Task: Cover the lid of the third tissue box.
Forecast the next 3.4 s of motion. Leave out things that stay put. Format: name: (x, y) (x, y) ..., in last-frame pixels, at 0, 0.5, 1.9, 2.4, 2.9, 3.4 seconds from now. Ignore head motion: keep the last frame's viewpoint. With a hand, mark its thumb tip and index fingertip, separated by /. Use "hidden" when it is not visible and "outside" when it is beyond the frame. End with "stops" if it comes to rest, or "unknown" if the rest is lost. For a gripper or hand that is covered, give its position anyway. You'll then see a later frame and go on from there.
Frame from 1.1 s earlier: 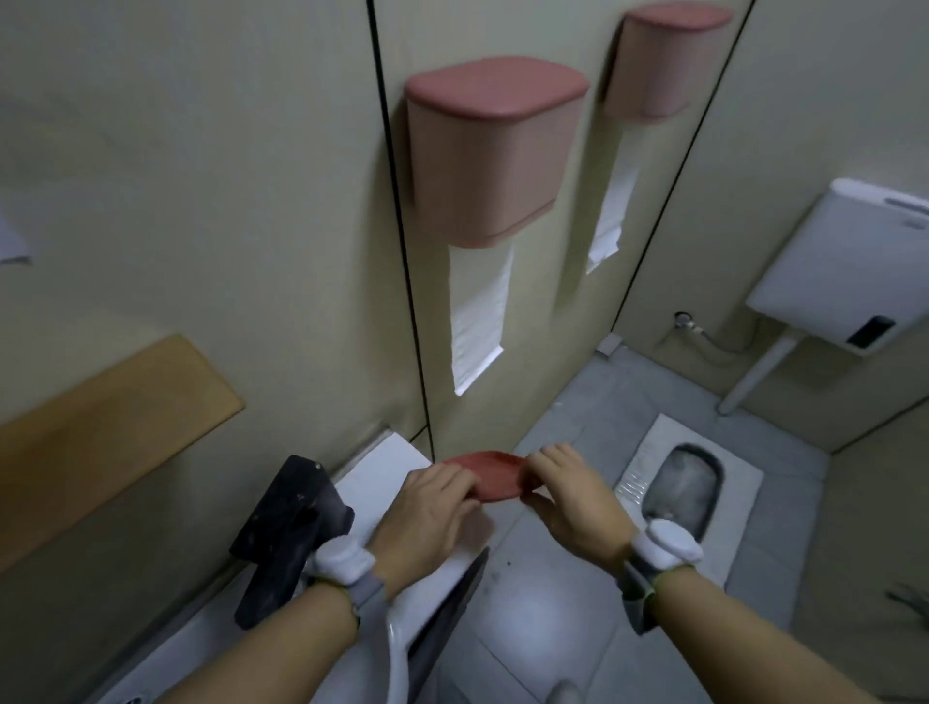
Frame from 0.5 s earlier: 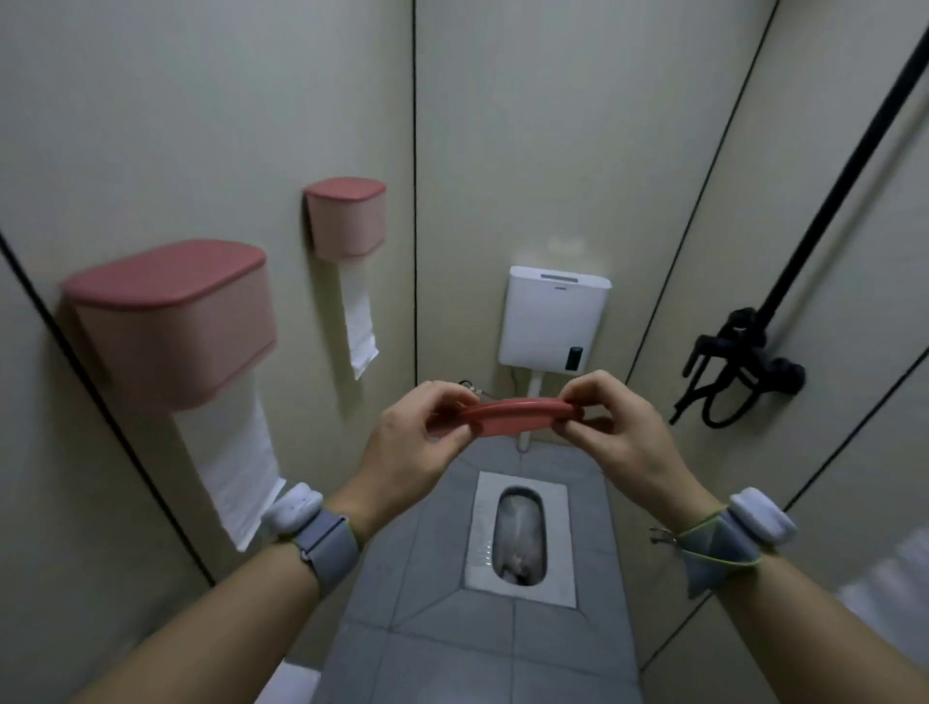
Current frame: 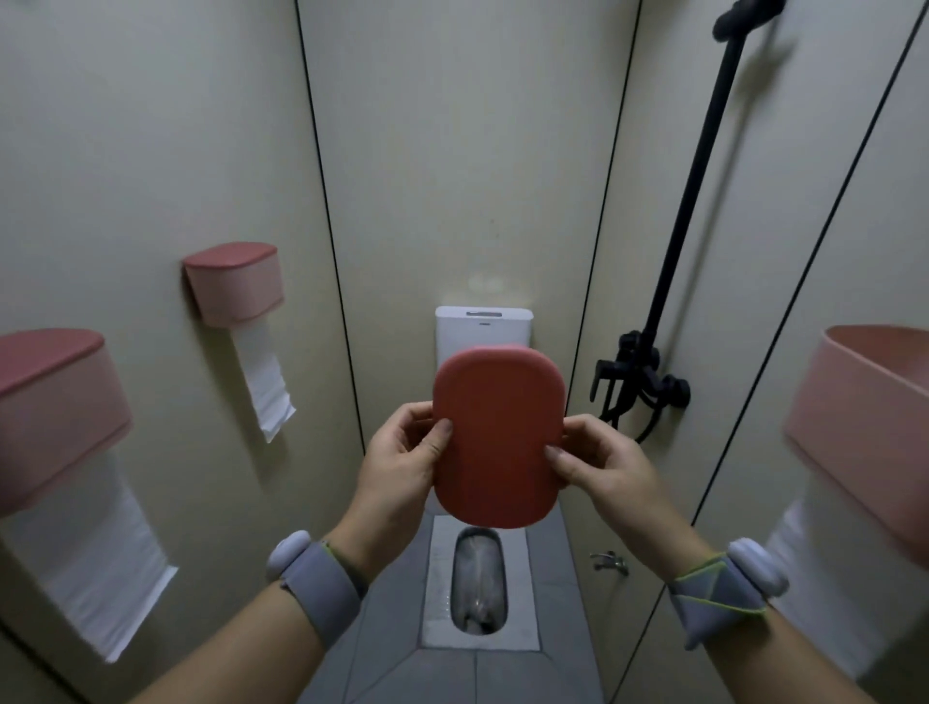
pink oval tissue box lid: (498, 435) (576, 380) outside outside outside outside
left hand: (446, 423)/(455, 413) (504, 332)/(517, 320) (864, 310)/(874, 315) (854, 306)/(854, 320) (859, 318)/(867, 323) (852, 320)/(877, 312)
right hand: (545, 450)/(540, 440) (633, 423)/(638, 358) outside outside outside outside

